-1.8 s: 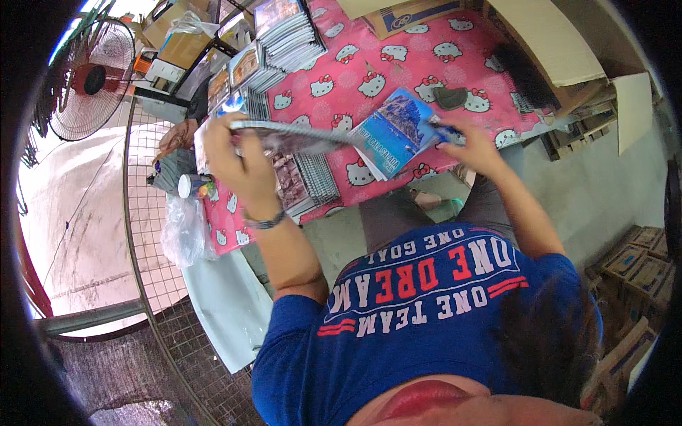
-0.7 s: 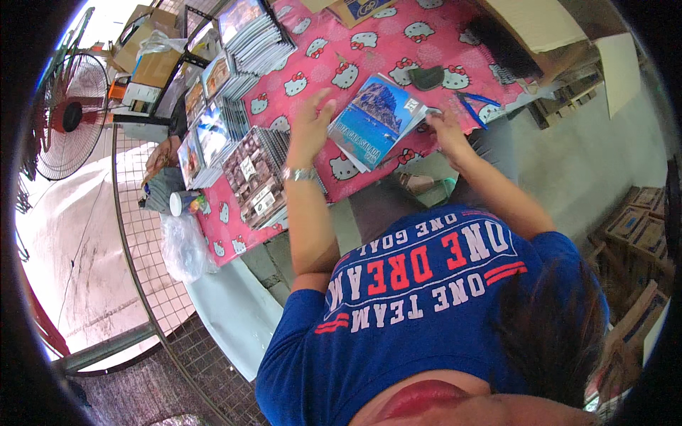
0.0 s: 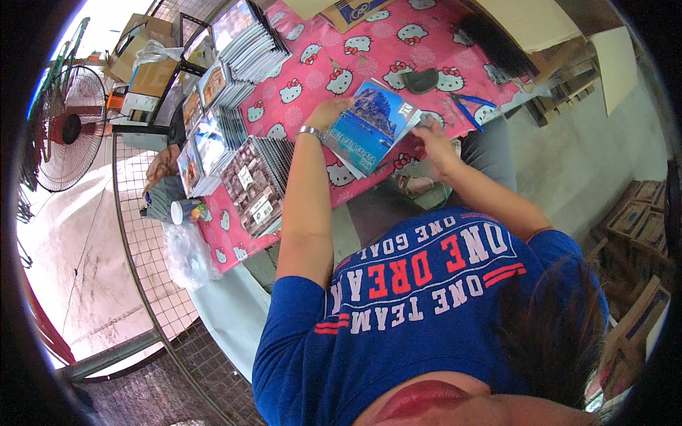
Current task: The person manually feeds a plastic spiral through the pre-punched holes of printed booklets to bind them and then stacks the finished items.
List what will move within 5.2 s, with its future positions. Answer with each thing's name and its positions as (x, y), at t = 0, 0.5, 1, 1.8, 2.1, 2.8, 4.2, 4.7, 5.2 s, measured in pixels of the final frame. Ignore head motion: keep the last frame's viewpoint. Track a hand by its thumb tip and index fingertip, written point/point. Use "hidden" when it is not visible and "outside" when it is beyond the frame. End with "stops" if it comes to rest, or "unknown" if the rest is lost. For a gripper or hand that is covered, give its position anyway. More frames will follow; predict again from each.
blue seascape booklet: (372, 127) (376, 122) (370, 121) (372, 124) (375, 123) (367, 120) (342, 110) stops
black spiral coil: hidden hidden (487, 54) (426, 112) (411, 121) (416, 122) (409, 105) (411, 100) (413, 106)
left hand: (349, 100)/(350, 103) (357, 105)/(349, 97) (403, 140)/(396, 120) (388, 123)/(382, 118) (385, 126)/(375, 122) (394, 127)/(383, 111) (373, 107)/(374, 93) (374, 106)/(378, 91) (387, 109)/(379, 97)
right hand: (416, 123)/(416, 117) (486, 59)/(489, 54) (478, 51)/(476, 39) (423, 119)/(416, 117) (416, 124)/(413, 112) (409, 130)/(413, 132) (407, 96)/(396, 86) (407, 92)/(396, 84) (410, 103)/(396, 96)

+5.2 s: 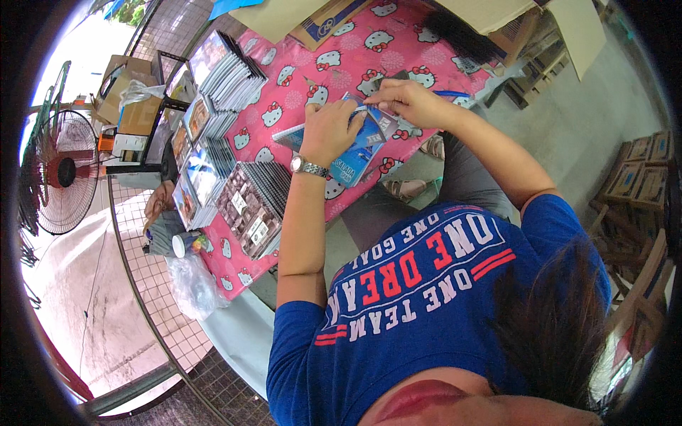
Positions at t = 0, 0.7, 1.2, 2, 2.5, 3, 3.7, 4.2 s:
blue seascape booklet: (320, 127) (329, 135) (330, 136) (332, 134) (331, 133) (340, 131) (345, 132) (354, 135)
dark green rubber pad: (395, 79) (395, 79) (385, 85) (402, 126) (382, 104) (371, 114) (363, 105) (371, 107)
black spiral coil: (386, 111) (400, 115) (393, 126) (408, 126) (402, 126) (393, 128) (374, 128) (379, 129)
left hand: (362, 118)/(353, 108) (369, 129)/(343, 125) (372, 135)/(348, 125) (372, 136)/(351, 127) (364, 139)/(347, 127) (365, 139)/(349, 126) (366, 135)/(341, 118) (366, 138)/(344, 125)
right hand: (383, 108)/(368, 103) (378, 120)/(365, 114) (383, 92)/(392, 73) (393, 115)/(384, 125) (388, 106)/(358, 108) (379, 122)/(357, 117) (369, 120)/(359, 114) (367, 120)/(349, 120)

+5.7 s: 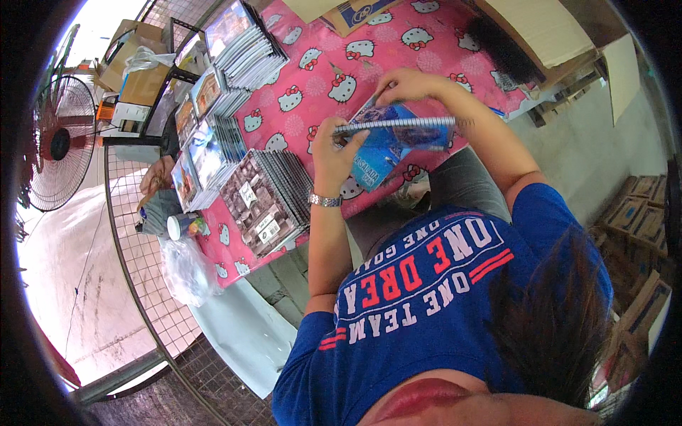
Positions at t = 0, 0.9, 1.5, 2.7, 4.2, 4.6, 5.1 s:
blue seascape booklet: (396, 132) (371, 105) (378, 106) (378, 112) (255, 203) stops
blue-handled pliers: (494, 112) (494, 112) (494, 112) (372, 158) (472, 123) stops
black spiral coil: (403, 122) (365, 99) (371, 99) (368, 103) (275, 187) (273, 192) (273, 192)
black spiral coil: hidden hidden hidden hidden (493, 46) (476, 49) (447, 114)
left hand: (361, 134)/(346, 128) (342, 137)/(338, 135) (344, 137)/(342, 137) (344, 146)/(337, 140) (251, 248)/(244, 247) (388, 170)/(380, 154) (393, 158)/(385, 144)
right hand: (383, 104)/(382, 94) (352, 128)/(346, 120) (357, 127)/(347, 124) (374, 165)/(367, 136) (482, 55)/(485, 47) (468, 40)/(462, 30) (434, 99)/(426, 107)

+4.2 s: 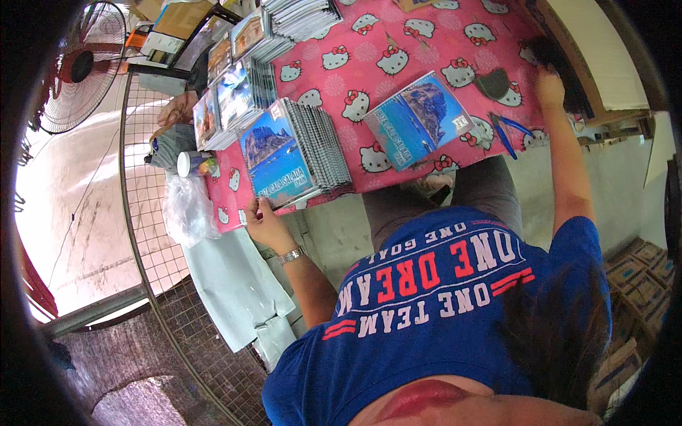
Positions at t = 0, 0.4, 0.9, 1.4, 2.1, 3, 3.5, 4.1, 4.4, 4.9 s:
blue seascape booklet: (419, 120) (420, 118) (420, 118) (420, 119) (420, 121) (402, 116) (393, 121) (393, 114) (397, 115) (398, 118)
black spiral coil: (548, 66) (532, 63) (490, 116) (480, 122) (475, 118) (477, 124) (475, 128) (471, 127) (474, 126) (472, 133)
left hand: (261, 201)/(254, 198) (422, 154)/(418, 136) (428, 144)/(422, 128) (414, 106)/(407, 95) (398, 101)/(394, 88) (421, 114)/(407, 104) (424, 127)/(422, 117) (428, 122)/(429, 112) (430, 122)/(422, 108) (434, 133)/(419, 117)
right hand: (535, 71)/(539, 64) (526, 52)/(522, 41) (482, 98)/(472, 103) (473, 120)/(467, 114) (464, 119)/(465, 111) (462, 125)/(465, 96) (459, 128)/(449, 114) (458, 128)/(447, 113) (457, 131)/(449, 116) (456, 129)/(443, 111)

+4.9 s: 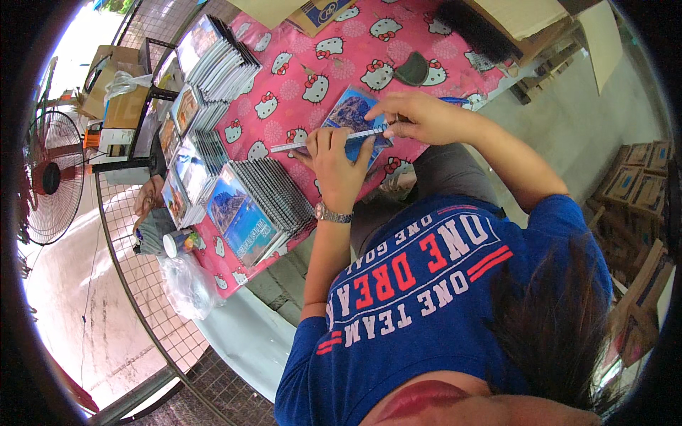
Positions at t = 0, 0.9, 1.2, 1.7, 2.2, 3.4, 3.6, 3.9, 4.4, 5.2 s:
blue seascape booklet: (328, 143) (341, 145) (339, 145) (337, 143) (341, 144) (361, 136) (351, 112) (334, 114) (343, 111) (307, 102)
blue-handled pliers: (452, 102) (452, 102) (452, 102) (452, 102) (452, 102) (452, 102) (452, 102) (420, 124) (318, 180) (311, 195)
dark green rubber pad: (411, 69) (396, 126) (383, 134) (373, 129) (366, 119) (348, 99) (409, 62) (405, 73) stops
black spiral coil: (403, 127) (396, 147) (394, 149) (390, 145) (396, 137) (365, 125) (338, 103) (321, 102) (331, 105) (304, 101)
left hand: (368, 142)/(349, 133) (375, 154)/(356, 141) (372, 155)/(356, 140) (370, 154)/(350, 136) (355, 147)/(335, 132) (332, 141)/(318, 135) (318, 141)/(310, 133) (311, 144)/(306, 139) (315, 150)/(310, 143) (291, 163)/(281, 147)
right hand: (386, 130)/(368, 118) (414, 143)/(380, 139) (403, 143)/(375, 136) (403, 141)/(368, 137) (380, 135)/(349, 131) (355, 105)/(346, 94) (402, 73)/(410, 43) (432, 125)/(433, 101) (344, 171)/(328, 148) (335, 180)/(312, 152)

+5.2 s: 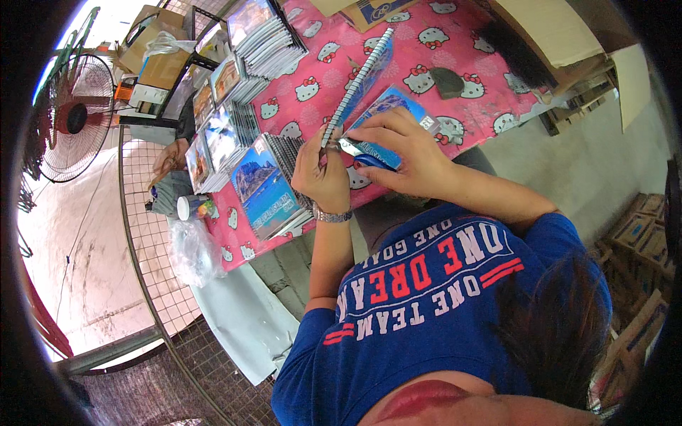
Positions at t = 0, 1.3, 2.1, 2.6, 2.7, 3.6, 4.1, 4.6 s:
blue seascape booklet: (360, 85) (262, 186) stops
blue seascape booklet: (392, 128) (392, 128) (392, 128) (392, 128) (393, 128) (390, 133) (383, 119) (350, 125)
blue-handled pliers: (369, 154) (481, 115) stops
black spiral coil: (356, 85) (282, 174) (278, 175) stops
black spiral coil: hidden hidden hidden hidden hidden (504, 54) (490, 59) (412, 116)
left hand: (328, 144)/(322, 126) (253, 190)/(242, 175) (250, 188)/(239, 171) (331, 116)/(325, 98) (364, 110)/(359, 97) (370, 116)/(362, 105) (362, 111)/(356, 97) (388, 125)/(389, 112)
right hand: (370, 165)/(354, 134) (448, 80)/(445, 72) (317, 201)/(316, 192) (503, 58)/(506, 52) (504, 60)/(504, 56) (504, 57)/(502, 50) (483, 58)/(476, 55) (409, 127)/(398, 105)

